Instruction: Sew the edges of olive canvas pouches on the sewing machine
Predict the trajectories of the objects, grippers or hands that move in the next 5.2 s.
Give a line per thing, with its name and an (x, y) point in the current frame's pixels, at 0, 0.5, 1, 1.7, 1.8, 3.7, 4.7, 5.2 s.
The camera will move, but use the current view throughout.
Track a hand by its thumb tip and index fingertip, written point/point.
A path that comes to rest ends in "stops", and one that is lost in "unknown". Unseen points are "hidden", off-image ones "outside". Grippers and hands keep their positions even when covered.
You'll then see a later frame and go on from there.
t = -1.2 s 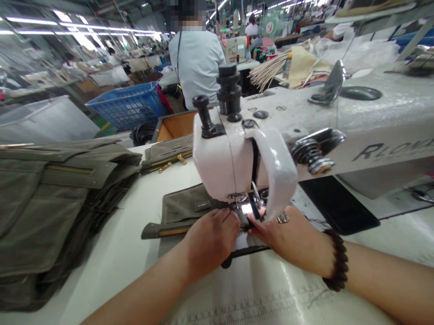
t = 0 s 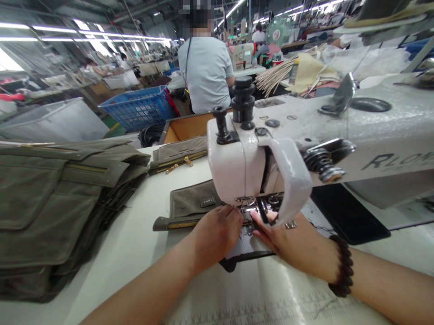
olive canvas zip pouch: (201, 208) (201, 208) (201, 207) (202, 205) (203, 204) (178, 148) (174, 153) (174, 153)
olive canvas zip pouch: (56, 191) (56, 191) (56, 191) (56, 191) (56, 191) (56, 191) (66, 185) outside
left hand: (235, 224)/(239, 221) (234, 224)/(238, 222) (235, 223)/(240, 218) (235, 223)/(240, 220) (235, 227)/(239, 224) (162, 165)/(164, 148) outside/(10, 220) unknown

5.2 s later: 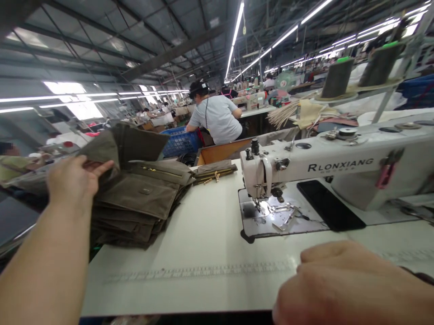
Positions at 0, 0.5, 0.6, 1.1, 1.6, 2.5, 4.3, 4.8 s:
olive canvas zip pouch: (115, 153) (171, 193) (218, 241) (247, 278) (233, 285) (231, 293) (233, 273) (232, 274)
left hand: (89, 158)/(91, 156) (163, 240)/(174, 224) (238, 310)/(243, 310) (223, 305)/(234, 246) (227, 282)/(227, 262) (257, 237)/(257, 240) (254, 225)/(255, 229) (254, 225)/(258, 227)

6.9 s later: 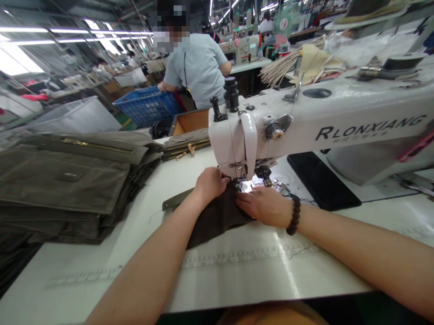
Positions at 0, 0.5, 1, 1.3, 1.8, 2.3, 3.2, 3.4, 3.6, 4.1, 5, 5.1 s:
olive canvas zip pouch: (212, 215) (217, 214) (216, 212) (216, 212) (214, 211) (214, 210) (213, 203) (207, 200) stops
left hand: (228, 178)/(228, 176) (233, 180)/(238, 173) (234, 179)/(240, 176) (234, 179)/(240, 175) (232, 177)/(236, 178) unknown
right hand: (242, 205)/(239, 204) (250, 213)/(245, 208) (250, 213)/(242, 209) (248, 213)/(241, 209) (248, 212)/(239, 206) (247, 214)/(239, 208) (248, 207)/(238, 199) (253, 205)/(244, 196) (270, 207)/(268, 201) (253, 197)/(255, 197) (255, 224)/(259, 224) (256, 224)/(259, 224)

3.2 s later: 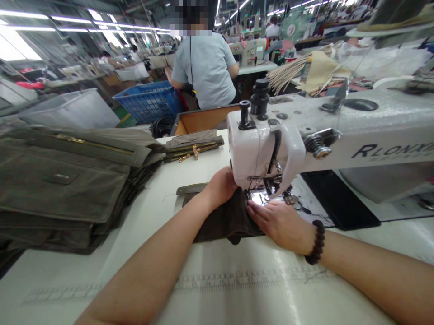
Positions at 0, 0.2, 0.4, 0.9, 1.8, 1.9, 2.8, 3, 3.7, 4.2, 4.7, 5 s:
olive canvas zip pouch: (218, 213) (213, 209) (212, 209) (218, 208) (215, 211) (215, 211) (215, 210) (214, 210) (212, 194) (212, 187) stops
left hand: (239, 181)/(245, 180) (253, 225)/(250, 206) (249, 236)/(252, 220) (236, 199)/(242, 204) (250, 233)/(257, 226) (250, 233)/(256, 226) (250, 237)/(256, 230) (248, 236)/(255, 230) (245, 214)/(250, 211) (244, 203)/(244, 204) (245, 198)/(245, 199) (243, 199)/(244, 199)
right hand: (257, 220)/(246, 209) (263, 218)/(254, 207) (284, 222)/(280, 215) (265, 210)/(266, 209) (267, 241)/(270, 241) (267, 241)/(270, 240) (269, 240)/(259, 234) (269, 242)/(259, 235) (265, 223)/(253, 212) (264, 222)/(253, 211) stops

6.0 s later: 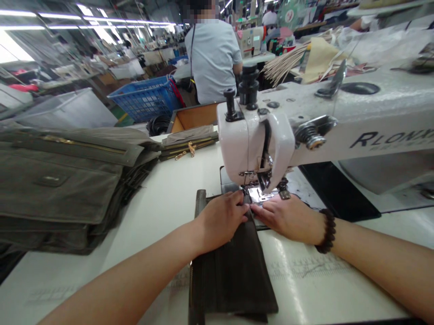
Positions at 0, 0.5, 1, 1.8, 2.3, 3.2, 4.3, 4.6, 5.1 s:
olive canvas zip pouch: (231, 253) (231, 250) (230, 250) (236, 263) (237, 265) (237, 266) (231, 236) (229, 223) (226, 200)
left hand: (248, 219)/(248, 210) (246, 310)/(256, 286) (235, 295)/(243, 300) (230, 315)/(252, 305) outside outside (253, 311)/(263, 285) (246, 284)/(258, 265) (240, 245)/(250, 234)
right hand: (259, 214)/(255, 210) (289, 307)/(289, 292) outside/(264, 302) outside/(275, 320) outside outside (284, 305)/(277, 305) (278, 295)/(270, 286) (265, 256)/(266, 256)

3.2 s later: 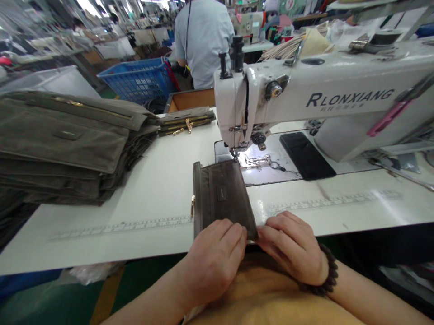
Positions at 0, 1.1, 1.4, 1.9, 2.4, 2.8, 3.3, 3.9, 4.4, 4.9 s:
olive canvas zip pouch: (223, 200) (220, 187) (219, 181) (217, 165) (214, 153) (211, 144) (210, 141) (209, 143) (217, 189) (214, 189)
left hand: (243, 244)/(247, 235) (233, 226)/(242, 217) (230, 215)/(240, 206) (227, 193)/(235, 187) (225, 175)/(232, 171) (223, 169)/(231, 162) (225, 160)/(231, 157) (222, 163)/(220, 158) (238, 186)/(237, 174) (239, 187)/(240, 173)
right hand: (262, 239)/(258, 235) (255, 224)/(251, 228) (253, 224)/(248, 219) (246, 202)/(247, 202) (238, 184)/(237, 173) (238, 175)/(236, 169) (236, 177)/(236, 169) (239, 182)/(237, 170) (247, 183)/(244, 181) (247, 185)/(241, 183)

